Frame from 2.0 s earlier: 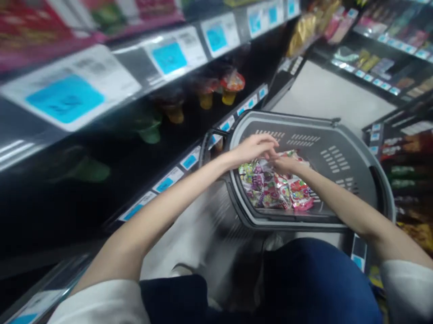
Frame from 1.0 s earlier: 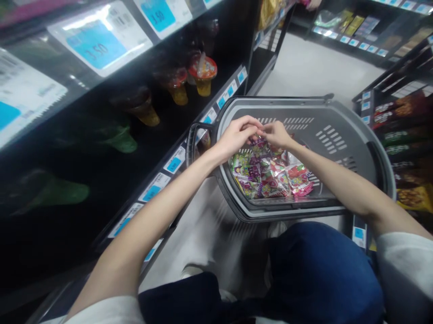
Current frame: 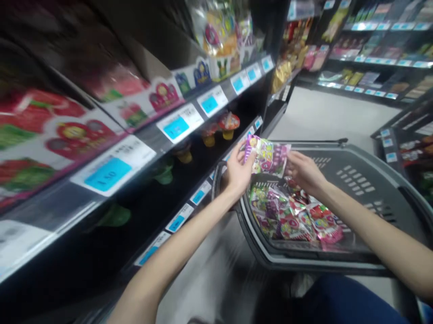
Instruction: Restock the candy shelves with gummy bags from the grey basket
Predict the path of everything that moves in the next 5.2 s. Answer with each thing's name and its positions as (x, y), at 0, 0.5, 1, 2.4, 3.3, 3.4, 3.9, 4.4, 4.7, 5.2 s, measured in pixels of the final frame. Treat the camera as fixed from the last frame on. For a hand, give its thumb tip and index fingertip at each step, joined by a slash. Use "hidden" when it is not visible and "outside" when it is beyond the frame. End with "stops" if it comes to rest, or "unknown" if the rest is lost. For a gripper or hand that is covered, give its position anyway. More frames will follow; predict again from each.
purple grape gummy bag: (268, 157) (256, 160) (256, 165) (260, 171) (260, 164) (260, 164) (249, 181) (245, 191) (245, 191) (261, 159)
left hand: (259, 151)/(247, 141) (243, 143)/(236, 145) (250, 146)/(241, 144) (257, 151)/(248, 145) (251, 146)/(243, 144) (251, 146)/(243, 144) (235, 144)/(238, 147) (237, 144)/(247, 149) (237, 144)/(248, 149) (228, 141)/(242, 141)
right hand: (284, 153)/(282, 157) (275, 166)/(273, 169) (267, 183)/(265, 178) (266, 199)/(273, 199) (268, 189)/(275, 187) (267, 189)/(274, 187) (270, 186)/(276, 191) (268, 207)/(272, 213) (266, 208)/(269, 212) (272, 173)/(275, 176)

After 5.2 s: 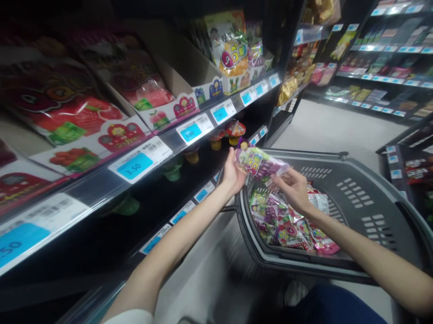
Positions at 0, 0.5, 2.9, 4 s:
purple grape gummy bag: (262, 165) (256, 163) (260, 50) (256, 44)
left hand: (234, 146)/(246, 147) (253, 154)/(250, 149) (267, 176)/(273, 164) (265, 174)/(270, 166)
right hand: (271, 178)/(274, 181) (269, 176)/(281, 159) (255, 57)/(266, 40) (266, 68)/(258, 65)

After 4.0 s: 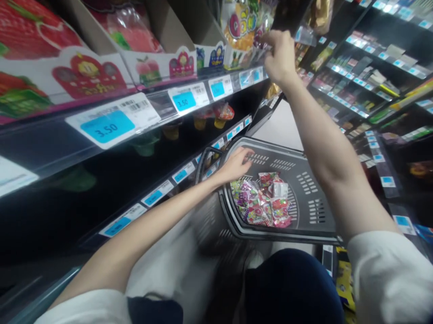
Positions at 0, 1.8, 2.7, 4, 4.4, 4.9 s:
green apple gummy bag: hidden (261, 168) (269, 161) stops
left hand: (249, 162)/(254, 155) (248, 152)/(248, 143) unknown
right hand: (268, 54)/(262, 48) (257, 163)/(257, 159) (281, 147)/(269, 148) (279, 147)/(269, 149) stops

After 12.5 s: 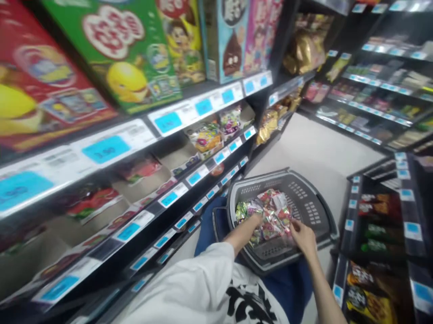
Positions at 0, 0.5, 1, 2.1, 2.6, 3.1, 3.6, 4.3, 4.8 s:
purple grape gummy bag: hidden hidden (282, 211) (295, 224) (297, 225) (296, 227) (282, 223) (280, 225) (296, 211)
right hand: (291, 223)/(289, 223) (284, 225)/(283, 225) (287, 220)/(295, 215) (307, 225)/(299, 229) (316, 227)/(306, 233) (307, 226)/(303, 236) (288, 226)/(284, 223) (287, 228)/(283, 224) (305, 208)/(300, 208)

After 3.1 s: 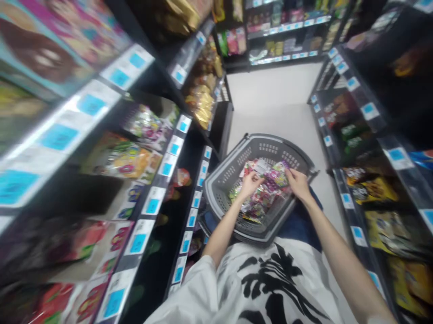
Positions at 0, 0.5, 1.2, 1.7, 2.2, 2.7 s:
purple grape gummy bag: (277, 177) (269, 181) (268, 183) (269, 164) (200, 114) (131, 119)
left hand: (263, 180)/(259, 179) (180, 130)/(175, 123) (173, 139)/(166, 136) (170, 137)/(165, 132) (173, 137)/(167, 129) (175, 135)/(175, 131)
right hand: (283, 170)/(287, 180) (274, 180)/(272, 179) (274, 183)/(271, 181) (273, 156)/(271, 159) (213, 104)/(207, 105) (114, 106)/(141, 110)

